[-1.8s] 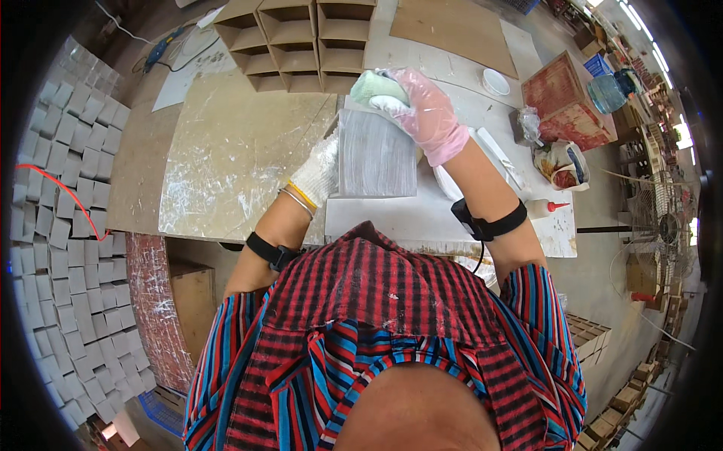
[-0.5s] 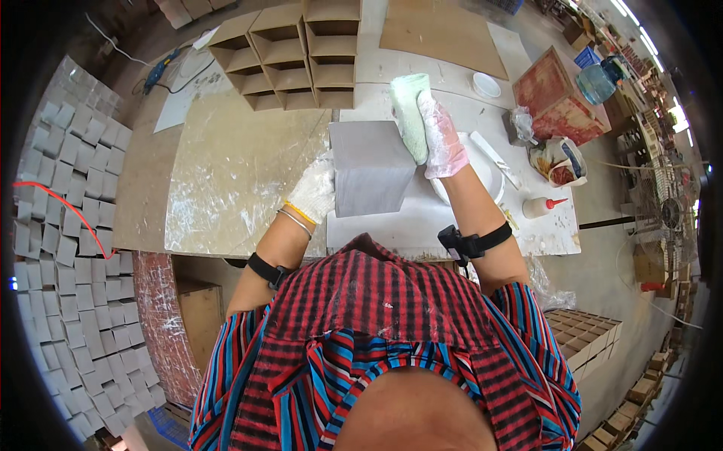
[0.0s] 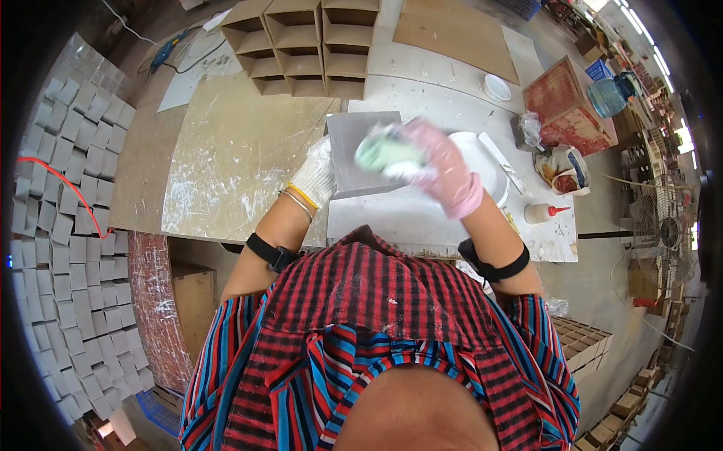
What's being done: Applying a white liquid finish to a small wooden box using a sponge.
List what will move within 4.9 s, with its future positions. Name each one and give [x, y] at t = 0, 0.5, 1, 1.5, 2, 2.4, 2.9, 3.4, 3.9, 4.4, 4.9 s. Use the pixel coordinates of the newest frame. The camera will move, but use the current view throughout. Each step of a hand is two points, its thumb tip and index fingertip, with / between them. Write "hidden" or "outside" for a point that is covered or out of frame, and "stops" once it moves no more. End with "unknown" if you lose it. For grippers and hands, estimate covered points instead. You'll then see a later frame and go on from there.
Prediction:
white-coated wooden box: [361, 153] [382, 175] [375, 174] [375, 155] [389, 186] [363, 176] [352, 189] [350, 201] [243, 191] [187, 153] [194, 119]
rolled green sponge cloth: [386, 152] [361, 147] [419, 118] [426, 147] [378, 142] [394, 114] [366, 106] [362, 108] [384, 158] [350, 172] [361, 185]
left hand: [345, 134]/[362, 134] [365, 153]/[375, 153] [357, 162]/[367, 148] [341, 134]/[358, 132] [360, 151]/[375, 148] [320, 153]/[343, 153] [309, 169]/[335, 164] [324, 189]/[330, 173] [273, 191]/[265, 186] [182, 132]/[201, 144] [192, 105]/[192, 99]
right hand: [386, 173]/[386, 132] [370, 153]/[362, 114] [414, 102]/[408, 97] [446, 123]/[420, 118] [387, 153]/[387, 117] [395, 115]/[404, 91] [365, 127]/[367, 93] [356, 118]/[357, 90] [394, 155]/[394, 134] [364, 170]/[367, 165] [376, 187]/[382, 181]

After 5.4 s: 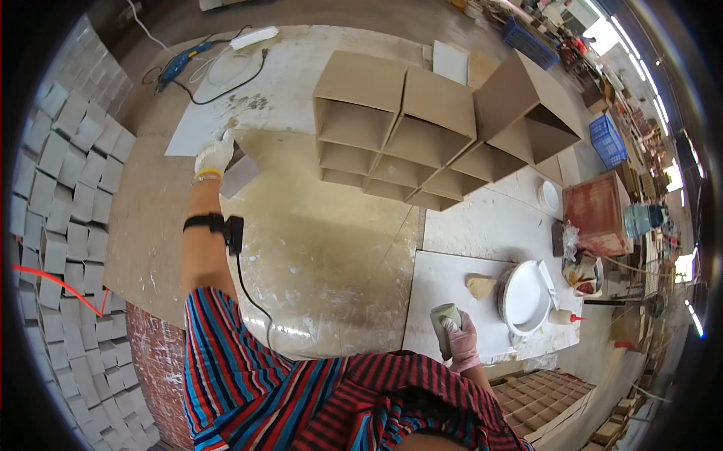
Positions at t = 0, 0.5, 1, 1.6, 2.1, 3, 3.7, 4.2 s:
brown wooden box: [359, 98] [359, 98] [351, 88] [421, 313] [428, 309] [433, 321] [429, 319] [428, 317]
rolled green sponge cloth: [445, 327] [453, 329] [477, 319] [483, 335] stops
small beige sponge: [480, 286] [480, 286] [480, 286] [478, 280] [478, 302] [453, 315] [435, 317] [426, 328]
left hand: [222, 142]/[222, 127] [344, 99]/[355, 99] [301, 82]/[311, 76] [394, 325]/[390, 324] [402, 327]/[403, 319] [410, 310]/[410, 294] [406, 310]/[403, 295] [402, 309]/[402, 294]
right hand: [445, 319]/[449, 309] [450, 320]/[455, 310] [464, 319]/[477, 304] [482, 288]/[477, 277] [481, 304]/[478, 287] [457, 310]/[458, 294] [439, 316]/[437, 306] [434, 322]/[425, 314]

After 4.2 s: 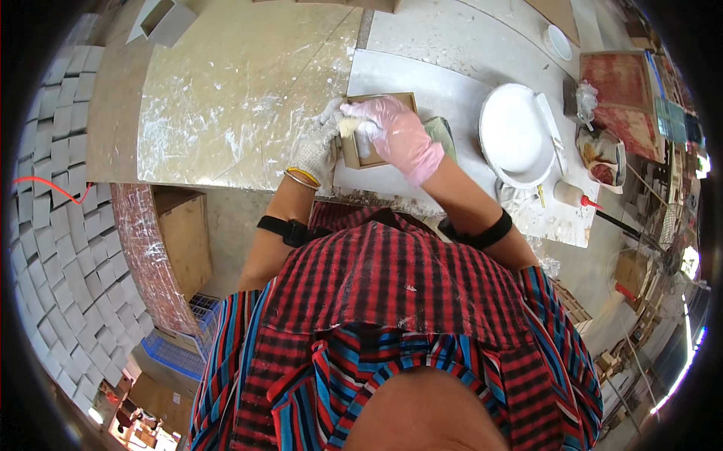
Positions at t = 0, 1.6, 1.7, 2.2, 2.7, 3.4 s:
small beige sponge: [349, 125] [351, 100] [359, 101] [409, 92] [442, 146] [509, 132]
right hand: [366, 121]/[352, 109] [377, 94]/[378, 82] [367, 96]/[365, 91] [424, 96]/[415, 77] [445, 156]/[440, 141] [509, 136]/[516, 130]

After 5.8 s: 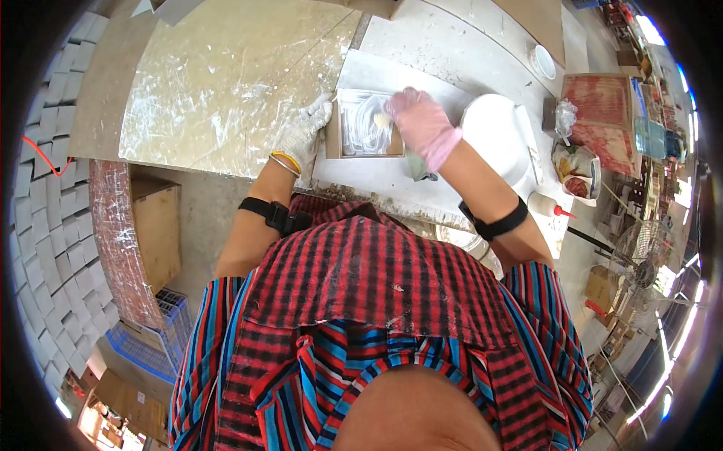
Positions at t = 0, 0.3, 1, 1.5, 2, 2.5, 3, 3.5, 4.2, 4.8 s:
small beige sponge: [382, 118] [382, 111] [362, 157] [350, 159] [370, 118] [383, 101] [378, 105] [371, 102] [344, 106] [386, 107]
right hand: [396, 115]/[392, 110] [400, 107]/[392, 103] [377, 157]/[358, 142] [366, 157]/[345, 145] [391, 128]/[379, 104] [391, 103]/[404, 96] [388, 113]/[387, 97] [376, 117]/[373, 95] [360, 113]/[348, 101] [392, 109]/[392, 100]

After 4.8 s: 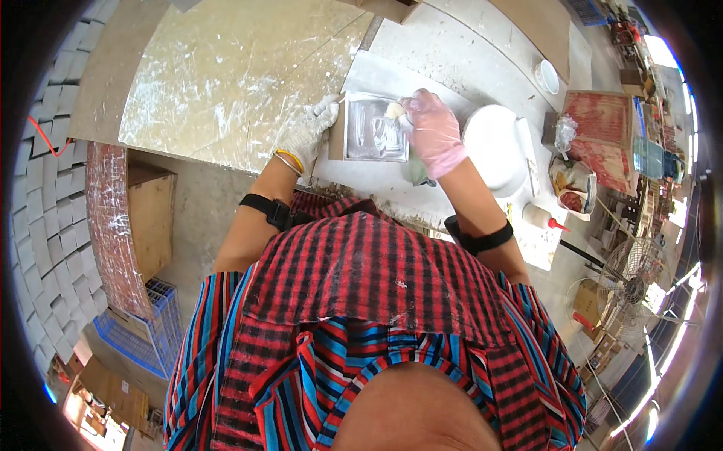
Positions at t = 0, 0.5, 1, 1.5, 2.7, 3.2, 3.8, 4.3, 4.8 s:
small beige sponge: [394, 110] [423, 98] [406, 99] [440, 102] [365, 136] [394, 146] [413, 143] [365, 142] [367, 144]
right hand: [401, 113]/[401, 104] [421, 105]/[425, 96] [405, 108]/[414, 92] [436, 104]/[439, 93] [373, 144]/[364, 126] [401, 153]/[399, 136] [416, 149]/[414, 137] [370, 147]/[374, 125] [372, 149]/[371, 132]

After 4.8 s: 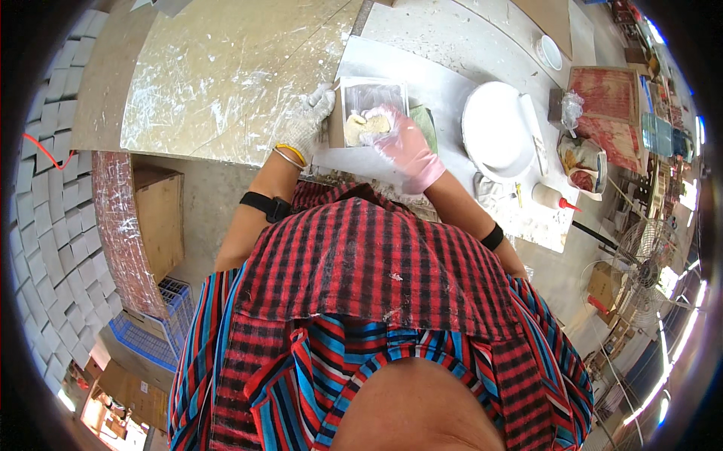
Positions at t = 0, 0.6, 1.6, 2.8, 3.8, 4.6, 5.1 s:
brown wooden box: [368, 113] [366, 112] [359, 108] [362, 95] [372, 104] stops
rolled green sponge cloth: [424, 127] [424, 127] [424, 127] [429, 150] [437, 173] [396, 55] [439, 134]
small beige sponge: [365, 127] [386, 82] [440, 78] [436, 95] stops
left hand: [328, 94]/[336, 90] [331, 98]/[336, 93] [328, 90]/[329, 77] [367, 143]/[385, 100] [427, 175]/[432, 119] [359, 138]/[355, 72] [359, 143]/[355, 73]
right hand: [370, 133]/[367, 115] [385, 90]/[394, 75] [442, 81]/[442, 65] [428, 149]/[426, 130] [468, 140]/[423, 120] [399, 62]/[414, 37] [433, 130]/[448, 106]

